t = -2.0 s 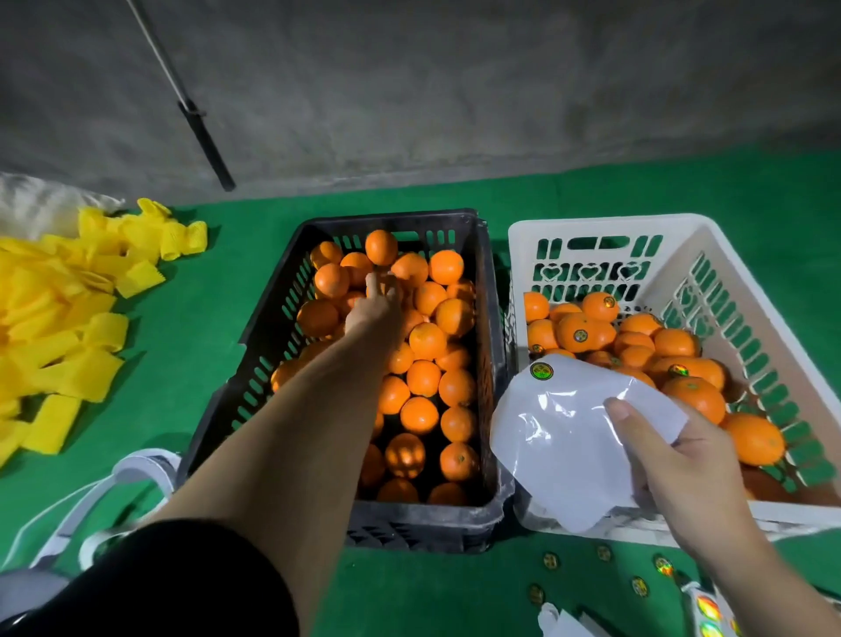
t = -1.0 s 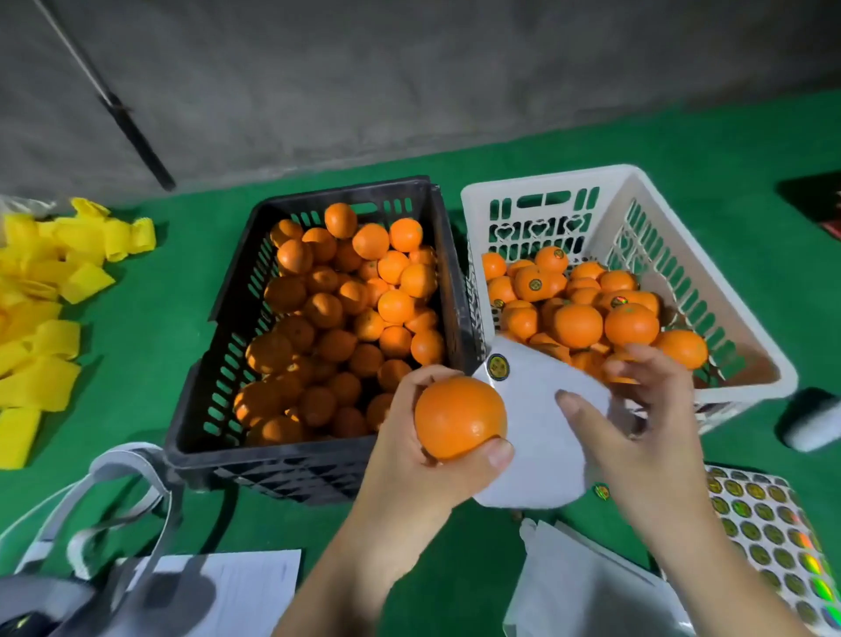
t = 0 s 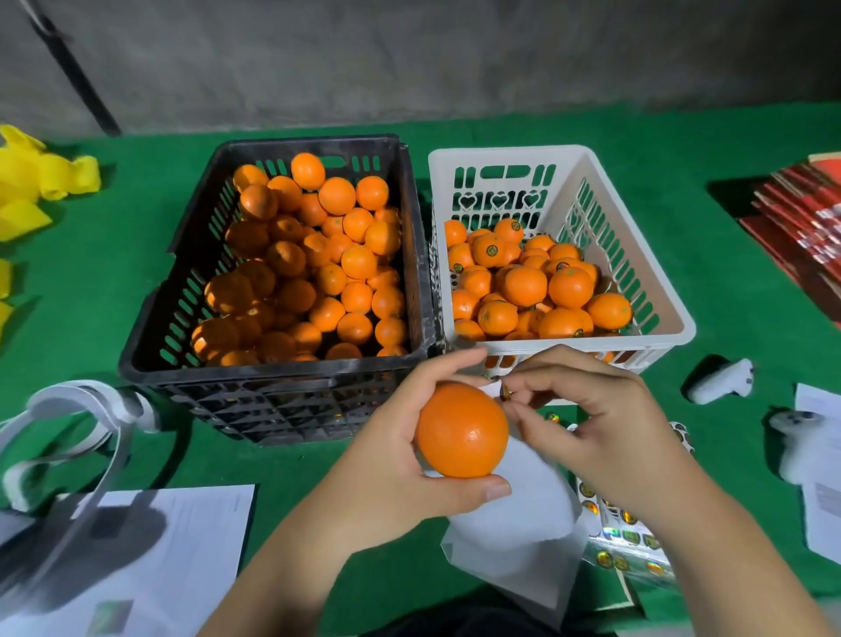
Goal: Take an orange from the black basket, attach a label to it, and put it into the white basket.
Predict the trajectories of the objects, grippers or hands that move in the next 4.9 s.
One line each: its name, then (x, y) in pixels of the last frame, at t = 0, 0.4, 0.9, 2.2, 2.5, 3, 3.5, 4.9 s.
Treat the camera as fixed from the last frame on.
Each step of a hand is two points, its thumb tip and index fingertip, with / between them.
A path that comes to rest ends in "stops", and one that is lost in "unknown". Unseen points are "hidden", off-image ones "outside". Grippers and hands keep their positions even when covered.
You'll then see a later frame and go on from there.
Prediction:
orange: (461, 429) (471, 428) (480, 435) (473, 456) (470, 459) (536, 298) (522, 315) (526, 311)
white sticker backing sheet: (515, 489) (532, 507) (540, 514) (483, 554) (466, 567) (474, 524) (480, 491) (479, 472)
sheet of holographic stickers: (644, 486) (644, 486) (644, 486) (644, 486) (644, 486) (644, 486) (644, 486) (662, 481)
left hand: (510, 486)/(470, 346) (519, 488)/(486, 353) (532, 504)/(500, 364) (529, 517)/(497, 377) (524, 511)/(503, 379) (459, 461)/(463, 450) (444, 463)/(455, 449) (443, 478)/(429, 482)
right hand: (509, 407)/(504, 388) (518, 395)/(510, 385) (522, 401)/(517, 400) (507, 452)/(482, 415) (489, 526)/(472, 402) (533, 341)/(557, 257) (523, 324)/(531, 285) (589, 486)/(599, 465)

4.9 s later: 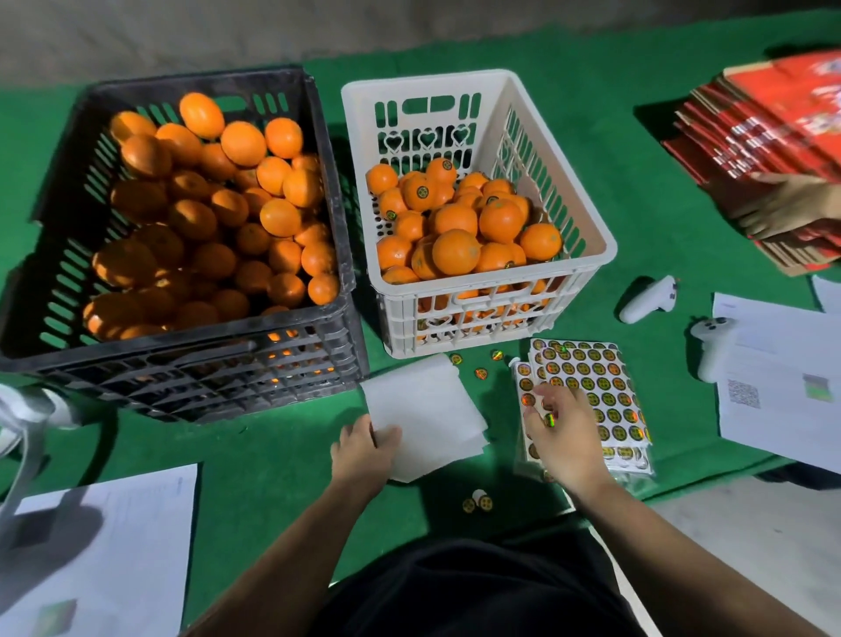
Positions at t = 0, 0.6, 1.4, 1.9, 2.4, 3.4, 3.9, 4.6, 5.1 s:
sheet of holographic stickers: (589, 394) (593, 380) (437, 337) (347, 210) (338, 190) (350, 171) (417, 238) (436, 302) (441, 358)
orange: hidden hidden hidden hidden hidden (307, 246) (326, 326) (408, 351) (415, 367)
left hand: (392, 426)/(380, 432) (404, 429)/(388, 404) (413, 370)/(434, 351) unknown
right hand: (529, 411)/(538, 391) (557, 408)/(561, 398) (487, 366)/(467, 352) (437, 290)/(427, 265) (438, 274)/(432, 243) (470, 269)/(464, 229) (498, 308)/(502, 265) (456, 307)/(450, 284) (472, 316)/(458, 314)

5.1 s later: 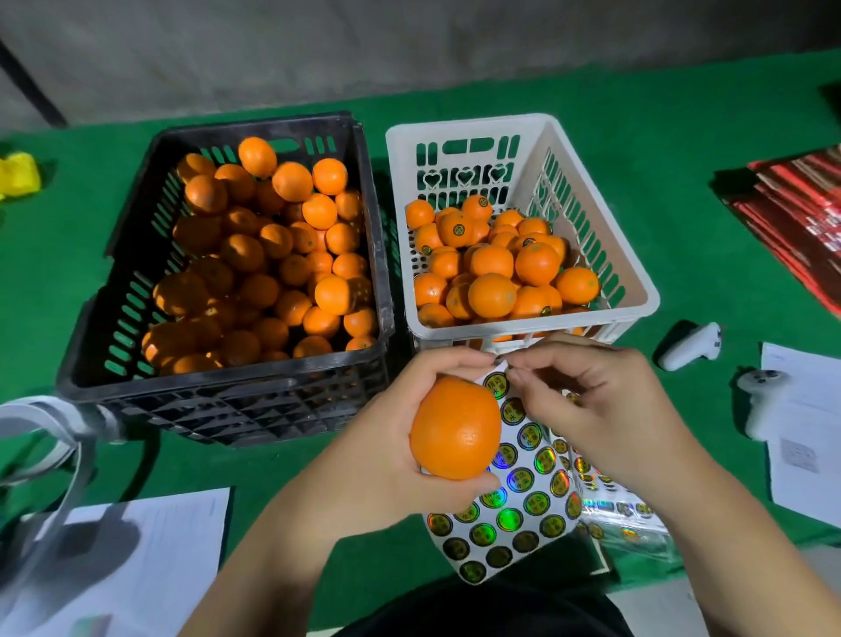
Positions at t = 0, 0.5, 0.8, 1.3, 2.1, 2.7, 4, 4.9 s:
sheet of holographic stickers: (506, 479) (481, 511) (487, 531) (489, 513) (435, 339) (431, 327) (510, 429) (536, 442)
orange: (455, 427) (455, 403) (458, 423) (462, 388) (536, 261) stops
orange: hidden hidden hidden hidden hidden hidden (409, 400) (420, 425)
left hand: (486, 490)/(489, 371) (504, 463)/(473, 339) (508, 487)/(479, 354) (476, 448)/(465, 333) (395, 323)/(407, 294) (246, 300)/(227, 255) (440, 349)/(456, 354) (457, 378)/(469, 389)
right hand: (512, 376)/(498, 373) (490, 390)/(476, 368) (484, 445)/(446, 388) (475, 430)/(466, 327) (497, 284)/(453, 297) (465, 319)/(474, 278) (457, 364)/(454, 342) (505, 331)/(486, 351)

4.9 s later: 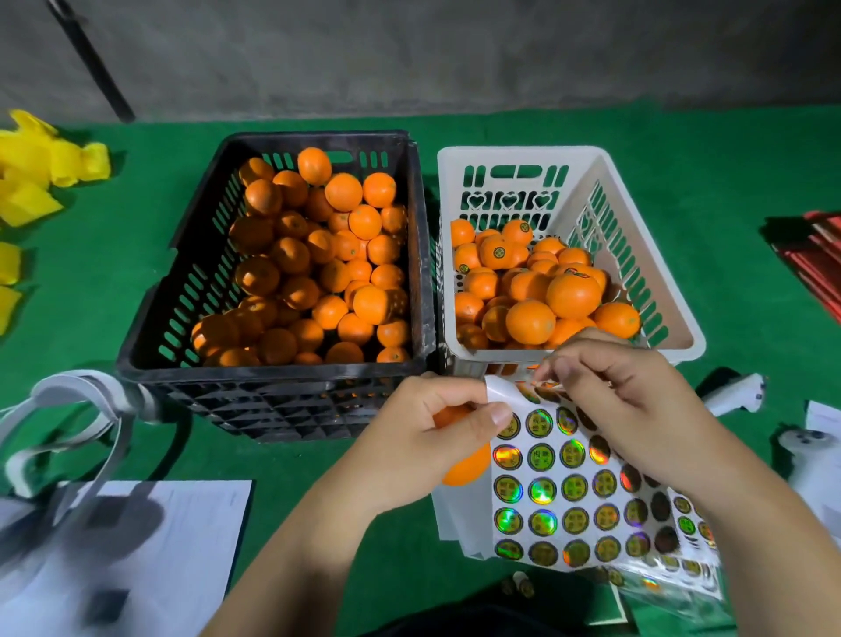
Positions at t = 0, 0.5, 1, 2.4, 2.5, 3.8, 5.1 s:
sheet of holographic stickers: (578, 479) (525, 405) (515, 367) (524, 302) (516, 295) (527, 267) (589, 457)
orange: (460, 447) (465, 434) (481, 418) hidden hidden hidden hidden
orange: (378, 189) (378, 189) (378, 189) (378, 189) (378, 189) (408, 194) (536, 410)
left hand: (503, 404)/(510, 416) (491, 376)/(501, 368) (479, 359)/(498, 360) (445, 261)/(477, 255) (452, 239)/(479, 242) (434, 191)/(421, 193) (582, 469)/(563, 316)
right hand: (554, 363)/(532, 380) (574, 347)/(567, 342) (501, 429)/(494, 410) (577, 302)/(556, 293) (569, 306)/(552, 288) (568, 271)/(558, 263) (635, 363)/(605, 362)

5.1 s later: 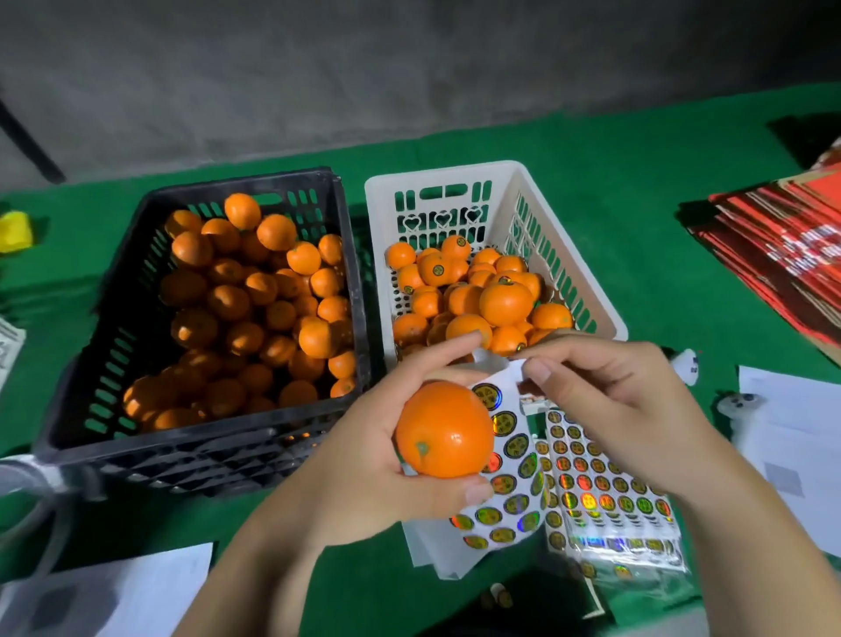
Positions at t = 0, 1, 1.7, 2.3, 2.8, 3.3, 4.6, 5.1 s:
sheet of holographic stickers: (499, 466) (503, 503) (443, 396) (430, 331) (411, 318) (406, 317) (436, 400) (450, 424)
orange: (444, 429) (456, 393) (549, 307) stops
orange: hidden hidden hidden hidden hidden (304, 257) (406, 391) (415, 392)
left hand: (493, 479)/(465, 333) (501, 465)/(462, 333) (432, 392)/(433, 330) (414, 345)/(424, 315) unknown
right hand: (536, 367)/(511, 370) (451, 452)/(467, 348) (552, 337)/(552, 289) (492, 305)/(466, 293) (440, 350)/(434, 313) (434, 345)/(432, 312) (415, 376)/(417, 368) (442, 373)/(450, 359)

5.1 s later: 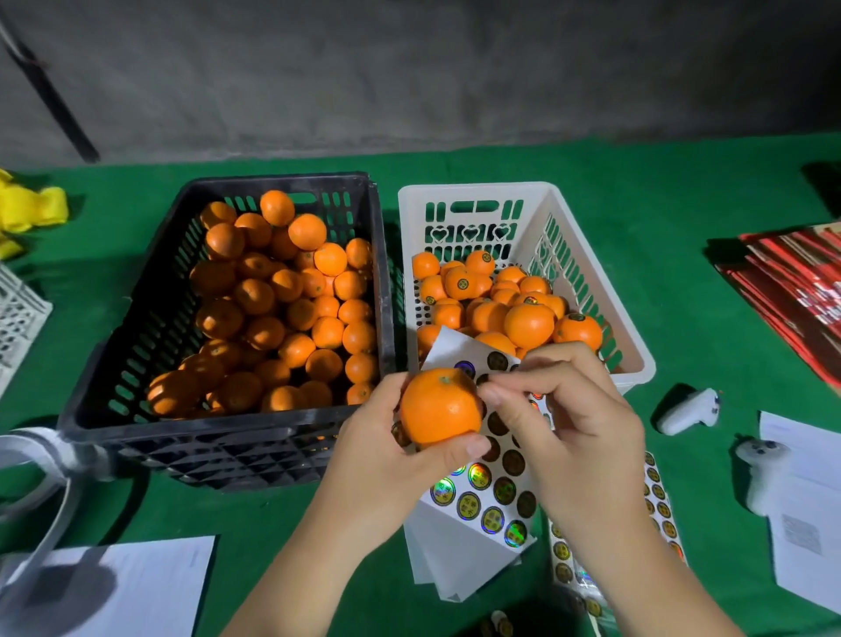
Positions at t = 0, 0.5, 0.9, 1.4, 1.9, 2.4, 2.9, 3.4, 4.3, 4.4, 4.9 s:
sheet of holographic stickers: (484, 447) (503, 482) (519, 505) (444, 431) (427, 356) (428, 355) (434, 367) (497, 382) (573, 384) (564, 377) (538, 376)
orange: (440, 407) (444, 406) (463, 407) (465, 320) (493, 316) stops
orange: hidden hidden hidden hidden hidden (306, 394) (327, 374) (418, 428) (504, 427) (500, 422) (486, 422)
left hand: (490, 444)/(450, 379) (478, 425)/(466, 388) (476, 438)/(473, 410) (408, 430)/(391, 352) (370, 336)/(386, 313) (325, 377)/(313, 393) (317, 365)/(350, 331) (438, 444)/(420, 395) (543, 465)/(494, 379) (541, 460)/(491, 378) (524, 472)/(486, 379)
right hand: (481, 395)/(491, 381) (441, 480)/(456, 361) (457, 446)/(462, 350) (458, 344)/(481, 269) (463, 348)/(449, 337) (463, 346)/(453, 339) (473, 368)/(462, 343) (535, 370)/(545, 318) (615, 352)/(616, 346) (623, 341)/(630, 333) (565, 368)/(558, 329)

